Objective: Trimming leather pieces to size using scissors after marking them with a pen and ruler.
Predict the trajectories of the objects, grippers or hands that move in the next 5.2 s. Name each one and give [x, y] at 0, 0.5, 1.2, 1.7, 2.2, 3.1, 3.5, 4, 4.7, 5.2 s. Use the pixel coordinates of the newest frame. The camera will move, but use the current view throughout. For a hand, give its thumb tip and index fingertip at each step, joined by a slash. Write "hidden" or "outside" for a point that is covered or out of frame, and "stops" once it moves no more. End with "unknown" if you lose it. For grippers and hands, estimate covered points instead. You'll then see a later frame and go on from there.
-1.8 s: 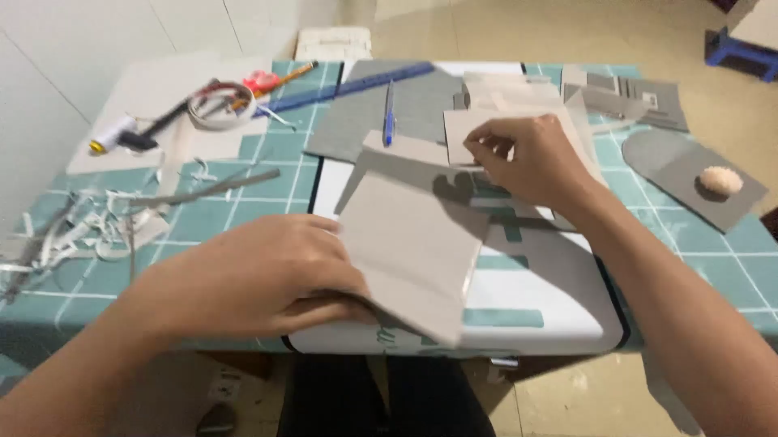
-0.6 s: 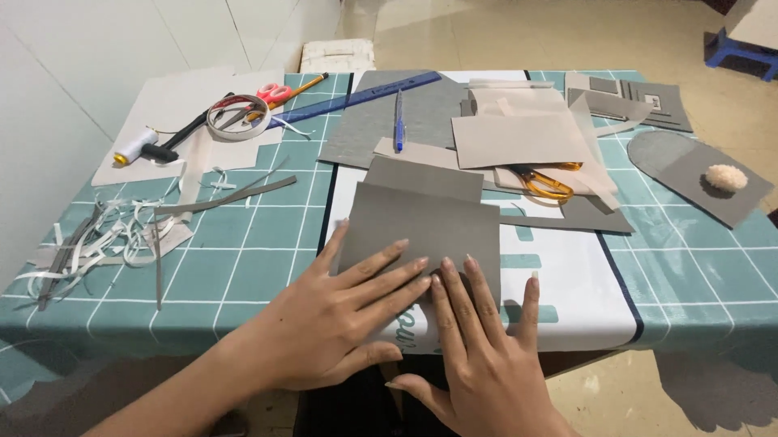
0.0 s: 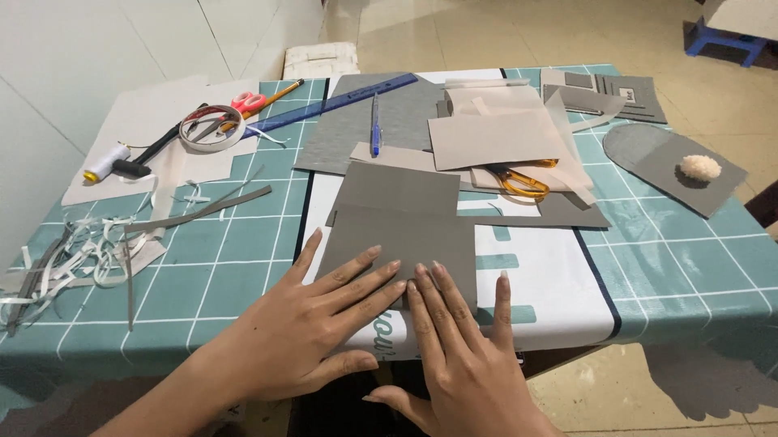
gray rectangular leather piece: [397, 257] [398, 257] [402, 257] [402, 261] [400, 257] [390, 258] [391, 261] [391, 299] [384, 273] [394, 233]
left hand: [380, 364]/[406, 284] [379, 367]/[405, 285] [372, 397]/[358, 278] [409, 316]/[412, 233] [398, 282]/[392, 209] [354, 293]/[332, 215] [338, 315]/[339, 266] [368, 360]/[384, 340] [356, 248]/[366, 233] [384, 175]/[382, 165]
right hand: [365, 398]/[409, 286] [364, 400]/[408, 286] [376, 389]/[410, 289] [375, 405]/[404, 297] [379, 290]/[389, 231] [402, 336]/[433, 229] [406, 341]/[405, 258] [427, 335]/[393, 300] [413, 251]/[383, 198] [432, 147]/[431, 157]

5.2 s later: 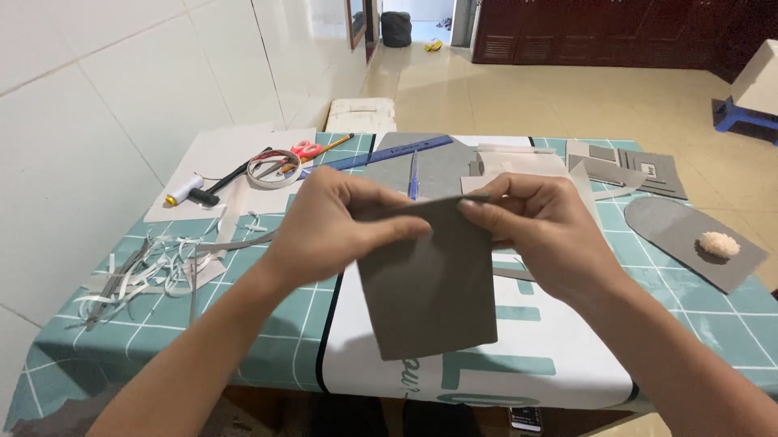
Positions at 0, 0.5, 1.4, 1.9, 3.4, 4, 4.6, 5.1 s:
gray rectangular leather piece: [429, 277] [425, 236] [431, 285] [433, 287] [434, 289] stops
left hand: [427, 227]/[424, 218] [415, 170]/[412, 158] [440, 302]/[438, 236] [431, 325]/[430, 234] [472, 350]/[466, 240] stops
right hand: [468, 207]/[466, 215] [451, 227]/[445, 228] [418, 282]/[420, 239] [450, 361]/[441, 277] [464, 327]/[456, 253] [461, 270]/[456, 226] [486, 335]/[463, 272] [508, 365]/[471, 330]

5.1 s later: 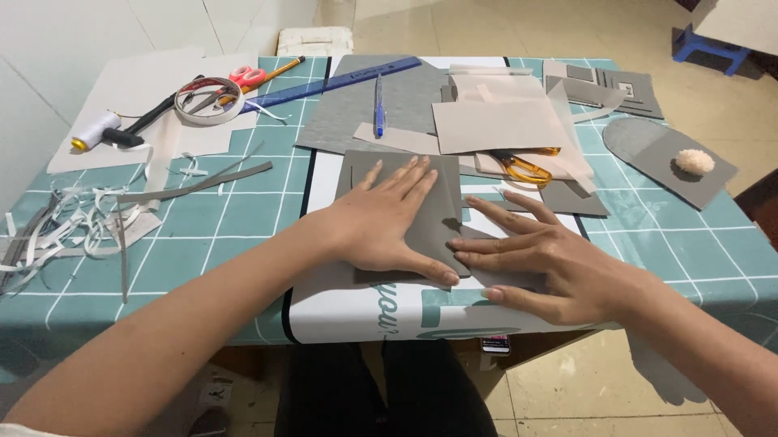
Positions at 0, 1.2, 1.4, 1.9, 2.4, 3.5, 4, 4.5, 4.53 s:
gray rectangular leather piece: [411, 225] [411, 226] [410, 225] [410, 225] [410, 226] [355, 248] [325, 245] [349, 204] [346, 202]
orange-handled scissors: [523, 166] [523, 166] [523, 166] [523, 166] [523, 166] [515, 167] [492, 168] [482, 61] [479, 58]
left hand: [455, 282]/[438, 170] [456, 283]/[436, 170] [456, 285]/[442, 159] [457, 283]/[470, 175] [457, 279]/[462, 164] [429, 216]/[395, 199] [362, 206]/[361, 205] [370, 175]/[384, 142] [370, 176]/[378, 155]
right hand: [488, 294]/[448, 262] [452, 225]/[427, 187] [445, 213]/[429, 177] [438, 191]/[422, 158] [469, 266]/[429, 234] [508, 176]/[511, 159] [509, 180]/[535, 191] [475, 97]/[479, 116] [473, 96]/[482, 107]

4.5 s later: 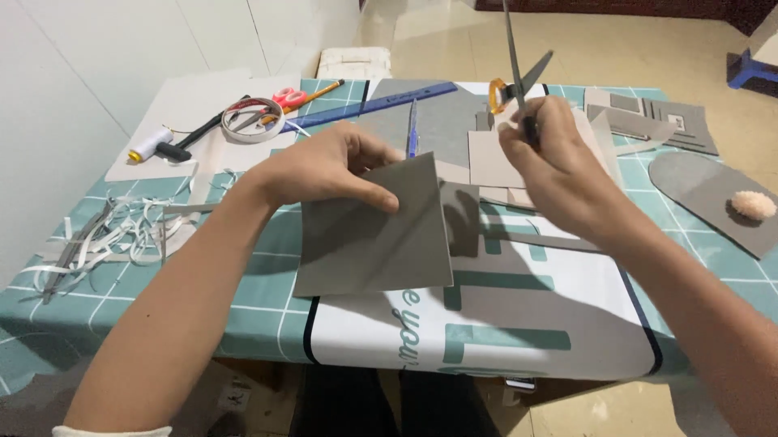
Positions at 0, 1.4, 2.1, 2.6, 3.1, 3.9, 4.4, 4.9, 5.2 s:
gray rectangular leather piece: [374, 228] [368, 199] [341, 175] [342, 182] [340, 182] [335, 179] [335, 177] [348, 193] [346, 193]
orange-handled scissors: [518, 95] [494, 148] [467, 179] [464, 191] [464, 193] stops
left hand: [400, 205]/[409, 183] [381, 158]/[394, 153] [364, 119]/[354, 125] [368, 141]/[349, 139] [368, 138]/[348, 138] [365, 136]/[349, 135] [361, 136]/[346, 135] [375, 148]/[368, 143] [374, 148]/[371, 138]
right hand: [509, 129]/[518, 140] [484, 175]/[472, 169] [476, 216]/[447, 206] [472, 230]/[445, 203] [473, 234]/[447, 207] [460, 238]/[441, 202] stops

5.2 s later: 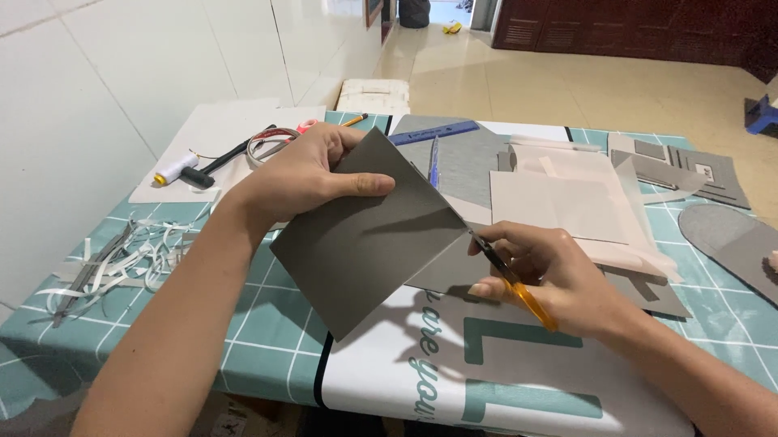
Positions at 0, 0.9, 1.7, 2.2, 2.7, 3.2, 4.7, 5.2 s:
gray rectangular leather piece: [367, 235] [372, 248] [371, 252] [379, 261] [378, 261] [380, 264] [389, 278] [391, 276]
left hand: [399, 193]/[395, 181] [409, 215]/[399, 201] [419, 207]/[409, 194] [425, 214]/[417, 204] [427, 214]/[418, 203] [430, 212]/[422, 205] [439, 225]/[414, 227] [434, 216]/[419, 229]
right hand: [476, 289]/[462, 246] [472, 288]/[452, 252] [472, 293]/[459, 256] [467, 295]/[449, 262] [462, 298]/[451, 259] [460, 294]/[451, 267] [467, 295]/[448, 258] [468, 291]/[445, 254]

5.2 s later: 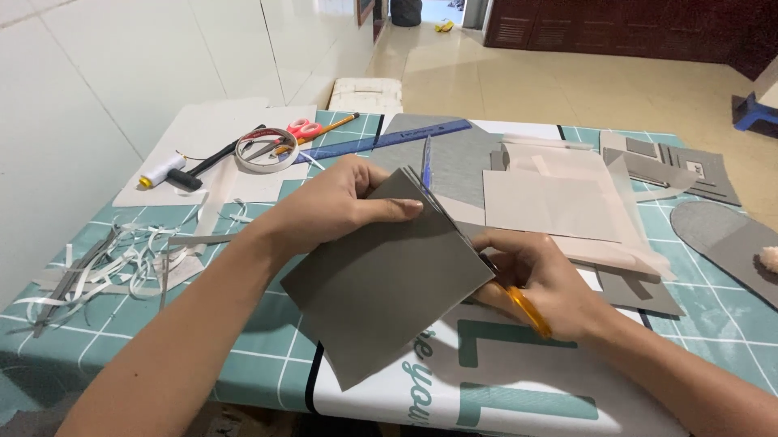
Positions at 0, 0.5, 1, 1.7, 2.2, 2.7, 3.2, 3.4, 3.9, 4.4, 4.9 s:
gray rectangular leather piece: [384, 279] [388, 291] [387, 292] [390, 310] [386, 309] [384, 306] [392, 313] [395, 321] [388, 320] [399, 307] [275, 42]
orange-handled scissors: [483, 260] [477, 262] [476, 260] [470, 261] [468, 263] [466, 261] [467, 261] [466, 262] [465, 265] [500, 224] [459, 228]
left hand: [427, 217]/[411, 231] [433, 225]/[415, 235] [428, 228]/[407, 242] [445, 247]/[419, 258] [444, 246]/[410, 259] [446, 246]/[413, 256] [444, 256]/[420, 265] [446, 264]/[423, 272] [445, 262]/[427, 271] [430, 253]/[416, 254] [187, 6]/outside
right hand: [462, 293]/[438, 256] [464, 299]/[434, 258] [460, 300]/[435, 256] [469, 313]/[429, 262] [472, 308]/[433, 255] [466, 305]/[435, 257] [478, 322]/[442, 272] [483, 318]/[444, 271] [468, 302]/[446, 267] [476, 246]/[467, 234] [452, 255]/[442, 237]

